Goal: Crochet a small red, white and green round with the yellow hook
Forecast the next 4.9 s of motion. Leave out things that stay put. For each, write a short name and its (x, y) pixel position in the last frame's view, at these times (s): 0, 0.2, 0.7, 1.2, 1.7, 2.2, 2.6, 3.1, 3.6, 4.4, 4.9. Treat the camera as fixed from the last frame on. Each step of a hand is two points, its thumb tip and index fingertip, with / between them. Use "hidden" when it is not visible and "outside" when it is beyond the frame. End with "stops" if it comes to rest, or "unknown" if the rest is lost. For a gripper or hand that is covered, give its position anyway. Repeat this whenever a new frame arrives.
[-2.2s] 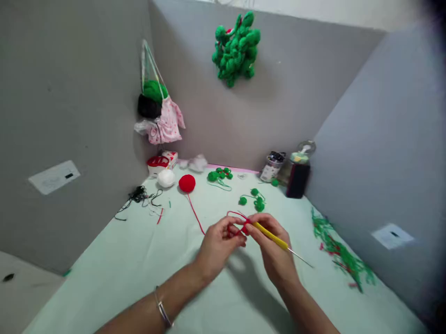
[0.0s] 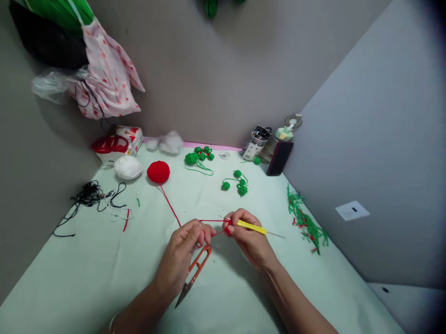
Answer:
yellow crochet hook: (252, 227) (262, 234) (260, 236) (262, 220) (259, 238) (267, 235) (250, 230) (244, 230) (245, 215) (254, 234) (254, 242)
small red crochet round: (228, 227) (235, 233) (226, 237) (230, 223) (219, 231) (229, 217) (220, 215) (214, 216) stops
left hand: (206, 222)/(200, 247) (205, 221)/(200, 252) (190, 222)/(179, 258) (143, 176)/(128, 179) (180, 154)/(202, 173) (223, 215)/(215, 184) (219, 209)/(211, 190) (218, 214)/(210, 191) (218, 213)/(205, 188) (211, 210)/(203, 190) (211, 210)/(202, 191)
right hand: (225, 227)/(235, 227) (232, 232)/(242, 231) (223, 238)/(235, 234) (231, 222)/(239, 223) (218, 233)/(229, 240) (228, 217)/(235, 223) (223, 215)/(223, 214) (219, 215)/(219, 214) (229, 212)/(221, 211) (228, 224)/(215, 223) (228, 227)/(214, 223)

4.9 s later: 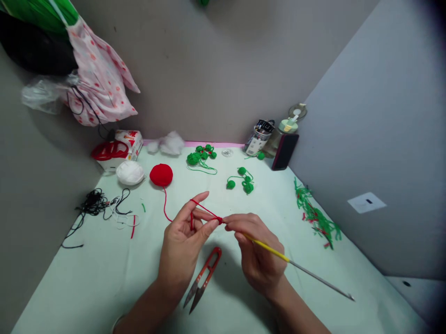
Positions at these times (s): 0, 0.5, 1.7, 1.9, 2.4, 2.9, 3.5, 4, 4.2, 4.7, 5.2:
yellow crochet hook: (268, 248) (270, 225) (268, 213) (255, 255) (251, 256) (248, 270) (253, 247) (246, 256) (277, 217) (258, 212) (266, 231)
small red crochet round: (220, 221) (217, 221) (215, 220) (221, 226) (225, 230) (222, 225) (219, 224) (220, 225) (217, 220) (223, 222) (220, 223)
left hand: (219, 214)/(207, 194) (219, 218)/(217, 199) (219, 214)/(217, 201) (225, 219)/(216, 196) (228, 222)/(221, 199) (226, 220)/(219, 199) (225, 220)/(220, 203) (227, 221)/(220, 200) (222, 218)/(223, 209) (224, 219)/(216, 198) (218, 219)/(212, 199)
right hand: (238, 231)/(223, 229) (244, 221)/(234, 219) (247, 213)/(237, 214) (231, 229)/(220, 221) (233, 227)/(222, 220) (229, 238)/(214, 232) (228, 230)/(216, 223) (228, 230)/(216, 221) (251, 214)/(242, 214) (244, 209)/(237, 211) (241, 226)/(231, 224)

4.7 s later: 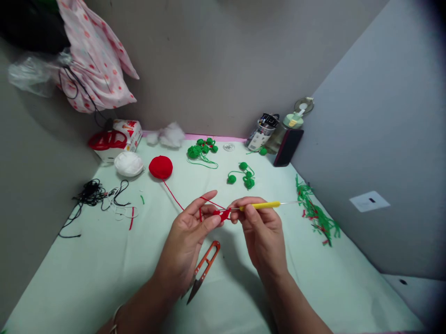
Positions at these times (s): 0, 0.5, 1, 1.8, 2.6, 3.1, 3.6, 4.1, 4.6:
yellow crochet hook: (261, 206) (270, 226) (266, 230) (241, 261) (266, 221) (257, 213) (255, 216) (246, 217) (250, 211)
left hand: (225, 212)/(217, 191) (218, 212)/(213, 192) (222, 219)/(216, 195) (225, 216)/(224, 198) (228, 218)/(218, 189) (229, 224)/(225, 199) (228, 216)/(215, 189) (218, 209)/(212, 192) (219, 214)/(219, 220)
right hand: (246, 203)/(239, 205) (242, 220)/(232, 218) (236, 223)/(226, 223) (229, 230)/(215, 223) (239, 216)/(232, 217) (237, 212)/(229, 213) (232, 216)/(226, 216) (217, 216)/(217, 213) (223, 207)/(223, 206)

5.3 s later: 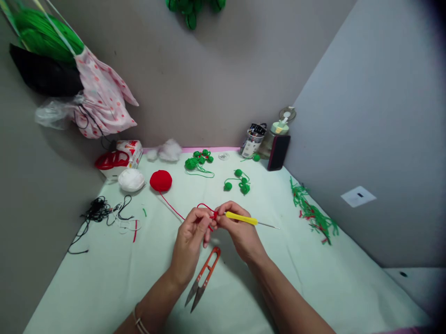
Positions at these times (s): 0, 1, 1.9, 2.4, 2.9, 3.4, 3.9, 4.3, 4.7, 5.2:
yellow crochet hook: (241, 218) (240, 221) (202, 231) (198, 231) (199, 231) (196, 233) (197, 230) (198, 229) hidden hidden
small red crochet round: (215, 215) (214, 217) (209, 218) (205, 218) (206, 217) (205, 218) (203, 223) (206, 218) (211, 220) (211, 220)
left hand: (209, 213)/(212, 223) (211, 210)/(206, 228) (206, 209)/(208, 224) (203, 209)/(206, 223) (206, 211)/(206, 220) (206, 211)/(200, 213) (206, 215)/(209, 220) (210, 217)/(205, 218) (212, 219)/(210, 221) (212, 220)/(210, 220)
right hand: (214, 218)/(220, 216) (212, 218)/(219, 218) (215, 222)/(203, 213) (213, 220)/(203, 215) (215, 217)/(208, 217) (213, 217)/(210, 222) (207, 224)/(203, 229) (213, 218)/(209, 221) (214, 216)/(211, 218) (212, 216)/(213, 220)

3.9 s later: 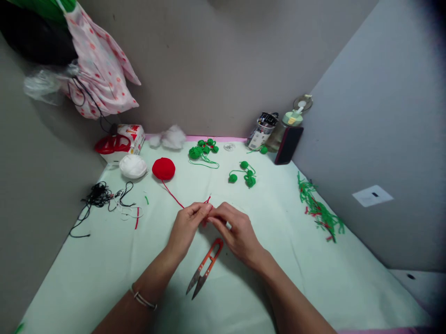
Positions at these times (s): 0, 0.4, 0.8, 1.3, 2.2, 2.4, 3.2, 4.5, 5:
yellow crochet hook: (201, 221) (202, 220) hidden hidden hidden (202, 226) (198, 229) hidden (189, 227)
small red crochet round: (208, 214) (211, 210) (216, 212) (216, 211) (214, 207) (213, 209) (211, 209) hidden (199, 205)
orange thread snips: (206, 267) (206, 267) (206, 267) (206, 267) (206, 267) (206, 267) (206, 267) (202, 258) (218, 211)
right hand: (211, 216)/(207, 221) (218, 209)/(213, 212) (219, 207)/(215, 209) (217, 207)/(218, 211) (218, 209)/(214, 212) (219, 208)/(218, 214) (216, 210)/(218, 210) (215, 254)/(209, 262) (215, 214)/(214, 215)

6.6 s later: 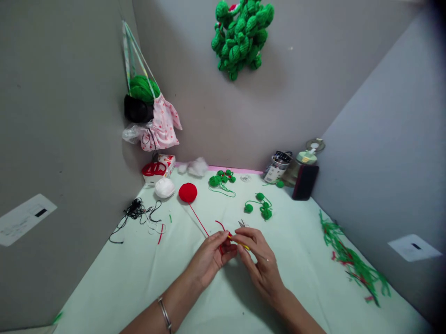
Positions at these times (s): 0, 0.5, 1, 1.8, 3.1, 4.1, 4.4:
yellow crochet hook: (242, 244) (272, 242) (309, 240) (281, 245) (302, 235) (267, 246) (274, 243)
small red crochet round: (229, 238) (252, 244) (304, 245) (267, 264) (292, 250) (262, 276) (266, 270)
thin white yarn strand: (153, 229) (153, 229) (162, 213) (205, 220) (212, 213) (230, 237) (239, 237)
short black yarn scrap: (155, 212) (155, 212) (167, 219) (207, 244) hidden (229, 269) (230, 263)
left hand: (232, 230)/(229, 237) (247, 242)/(245, 243) (172, 200)/(169, 192) (210, 211)/(226, 210) unknown
right hand: (241, 244)/(232, 238) (253, 238)/(253, 234) (304, 238)/(299, 232) (262, 250)/(256, 247) (281, 223)/(275, 222) (241, 246)/(236, 248) (247, 241)/(243, 243)

